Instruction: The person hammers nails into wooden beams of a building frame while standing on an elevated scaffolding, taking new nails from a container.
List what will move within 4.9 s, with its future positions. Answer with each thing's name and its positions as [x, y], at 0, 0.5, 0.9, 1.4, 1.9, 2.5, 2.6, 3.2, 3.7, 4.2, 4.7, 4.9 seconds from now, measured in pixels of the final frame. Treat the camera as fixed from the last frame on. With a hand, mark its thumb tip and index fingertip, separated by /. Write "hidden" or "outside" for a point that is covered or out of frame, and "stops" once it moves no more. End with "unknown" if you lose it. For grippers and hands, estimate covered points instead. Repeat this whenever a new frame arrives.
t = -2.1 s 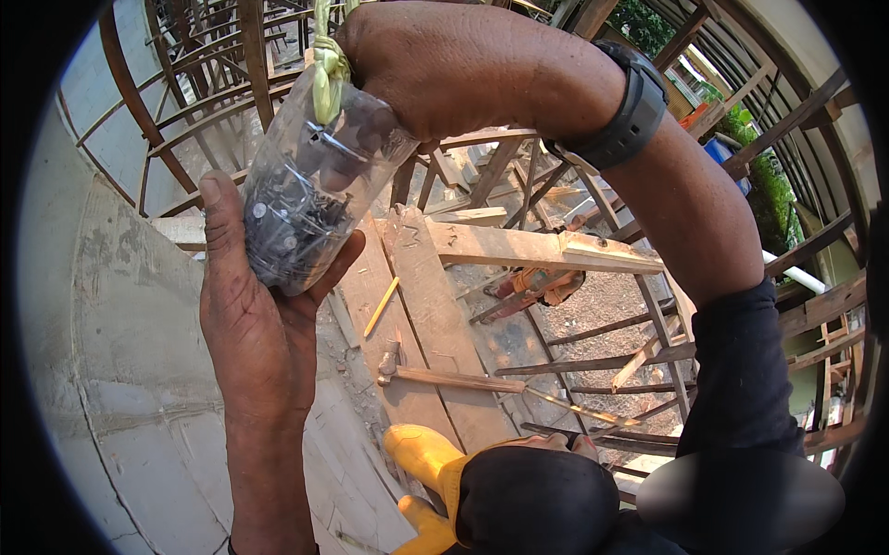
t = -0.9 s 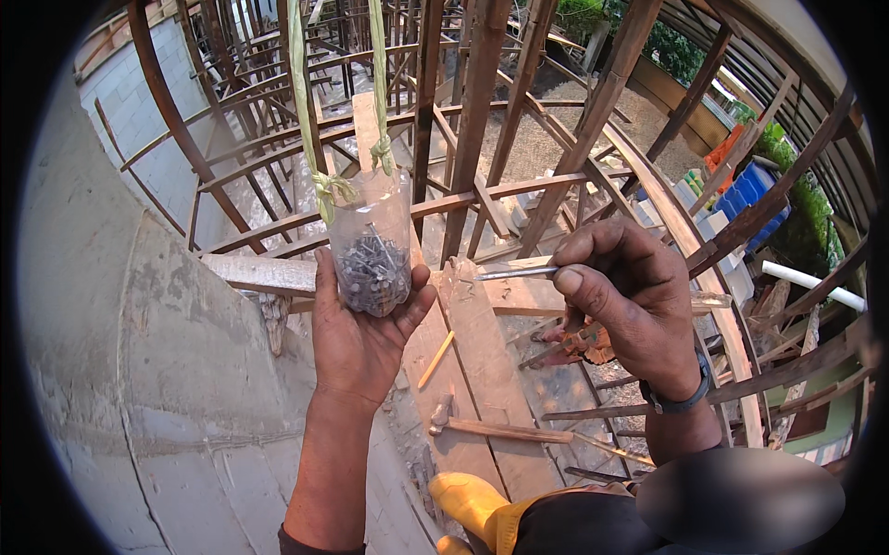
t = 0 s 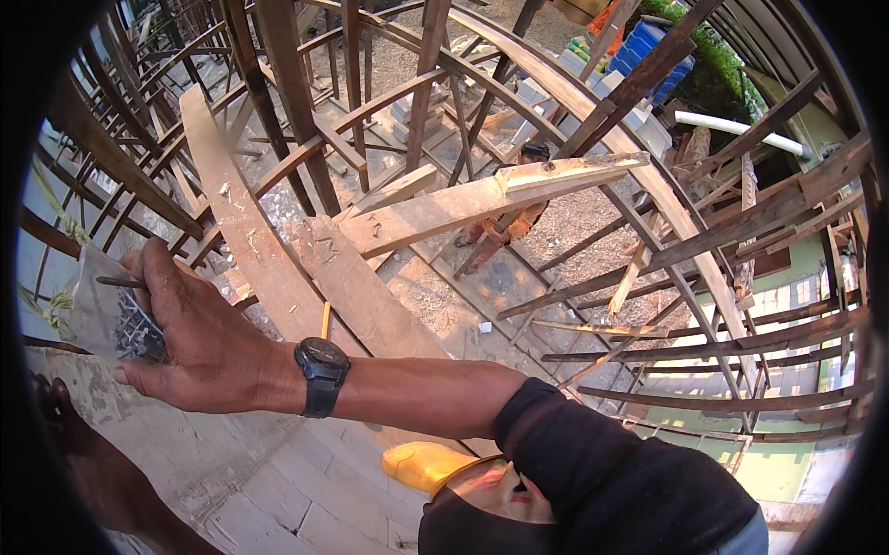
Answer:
clear plastic container of nails: [114, 308] [108, 338] [121, 284] [121, 240] [110, 173] stops
long steel nail: [122, 283] [112, 316] hidden hidden hidden hidden hidden hidden [312, 428] [306, 478] hidden hidden
right hand: [135, 383]/[135, 283] [136, 389]/[128, 284] [223, 338]/[240, 287] [345, 315]/[368, 296] [343, 317]/[366, 299] [340, 318]/[362, 299] [340, 318]/[361, 300] [349, 325]/[359, 319] [320, 425]/[330, 431] [314, 471]/[325, 465] [334, 393]/[335, 372] [322, 408]/[321, 387]

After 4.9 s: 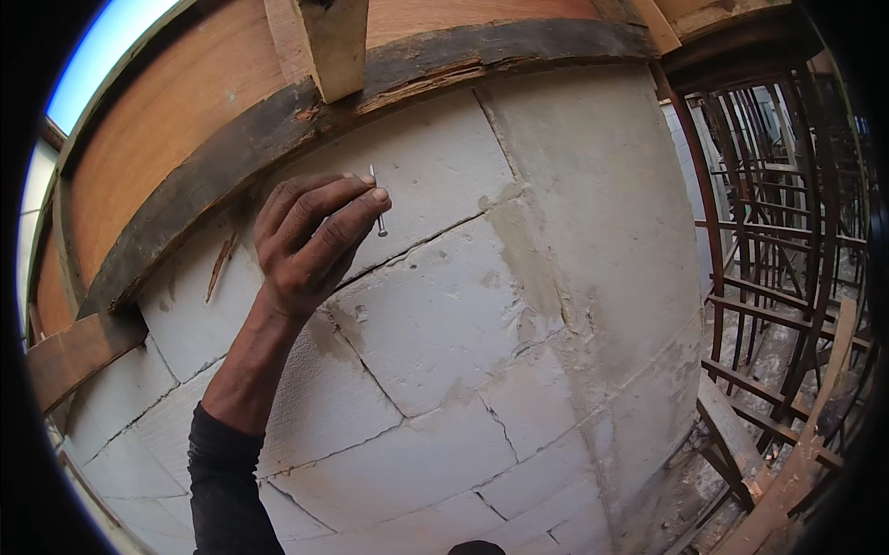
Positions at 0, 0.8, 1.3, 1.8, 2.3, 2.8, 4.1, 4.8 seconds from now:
long steel nail: [378, 201] [355, 126] [346, 125] [342, 134] [313, 110] [294, 109] [321, 126] [328, 123]
ball-peen hammer with wooden handle: hidden [688, 502] [595, 425] [524, 287] [448, 245] [434, 287] [369, 328] [361, 341]
left hand: [376, 214]/[387, 195] [341, 143]/[358, 127] [340, 144]/[354, 129] [337, 144]/[349, 128] [317, 109]/[328, 89] [310, 100]/[312, 91] [316, 120]/[341, 109] [320, 120]/[346, 106]
right hand: outside [667, 554]/[680, 542] [594, 479]/[607, 474] [451, 390]/[449, 393] [376, 372]/[376, 379] [374, 390]/[377, 396] [338, 416]/[341, 421] [329, 421]/[334, 427]

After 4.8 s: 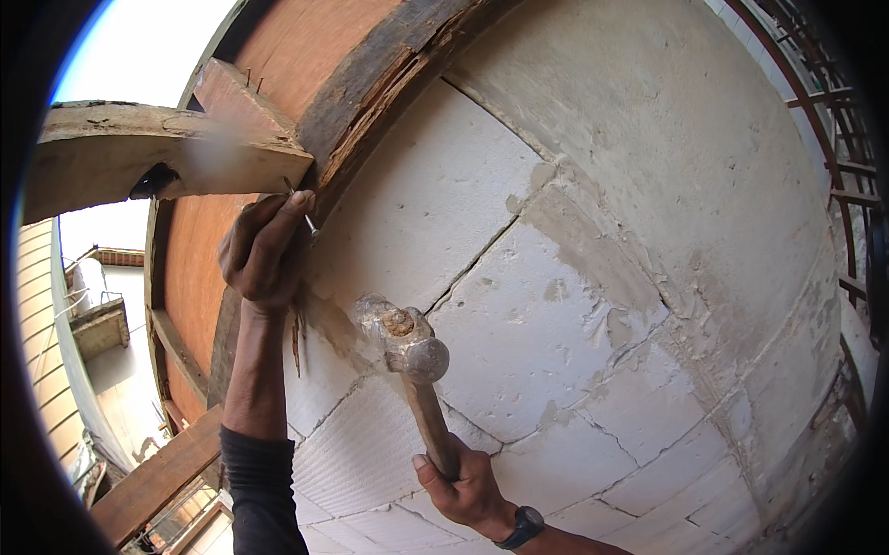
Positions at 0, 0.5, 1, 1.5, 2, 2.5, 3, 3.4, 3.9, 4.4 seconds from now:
long steel nail: [301, 208] [317, 198] [314, 193] [313, 192] [307, 198] [303, 184] [317, 173] [323, 166] [288, 185] [288, 185]
ball-peen hammer with wooden handle: [421, 393] [423, 377] [464, 367] [445, 326] [450, 325] [494, 345] [501, 366] [429, 282] [535, 288] [639, 327]
left hand: [300, 204]/[299, 189] [317, 203]/[307, 181] [315, 201]/[301, 181] [313, 201]/[297, 179] [310, 199]/[297, 175] [306, 194]/[287, 168] [314, 189]/[297, 167] [320, 188]/[304, 168] [281, 204]/[273, 193] [182, 136]/[277, 68]
right hand: [416, 461]/[428, 462] [333, 422]/[339, 426] [326, 379]/[332, 397] [356, 391]/[364, 403] [385, 399]/[398, 424] [376, 392]/[392, 426] [381, 385]/[392, 414] [373, 370]/[386, 401] [501, 432]/[522, 393] [621, 350]/[650, 257]

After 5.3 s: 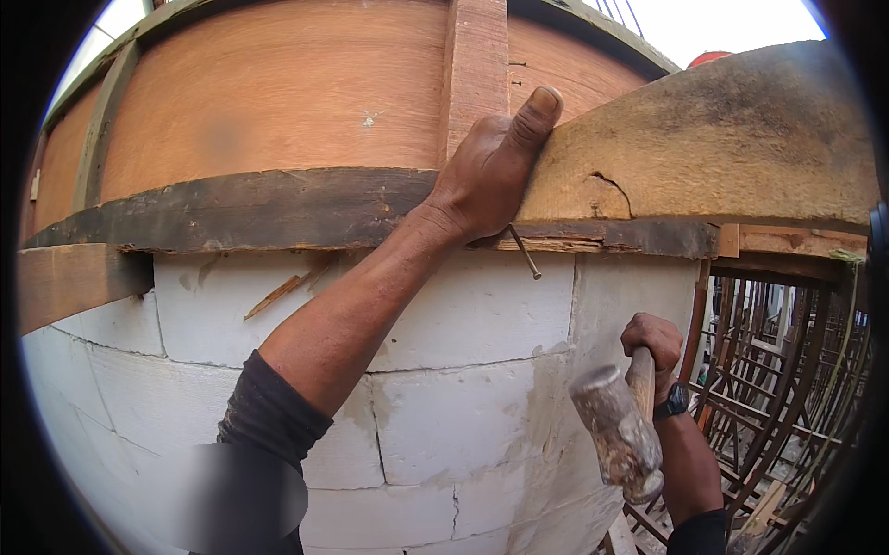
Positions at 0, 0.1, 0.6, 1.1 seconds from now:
ball-peen hammer with wooden handle: [635, 402] [662, 432] [621, 318] [647, 420]
left hand: [535, 90]/[539, 175] [544, 86]/[536, 173] [557, 87]/[536, 178] [552, 274]/[536, 162]
right hand: [617, 351]/[630, 347] [632, 358]/[643, 359] [610, 330]/[624, 331] [612, 379]/[623, 378]

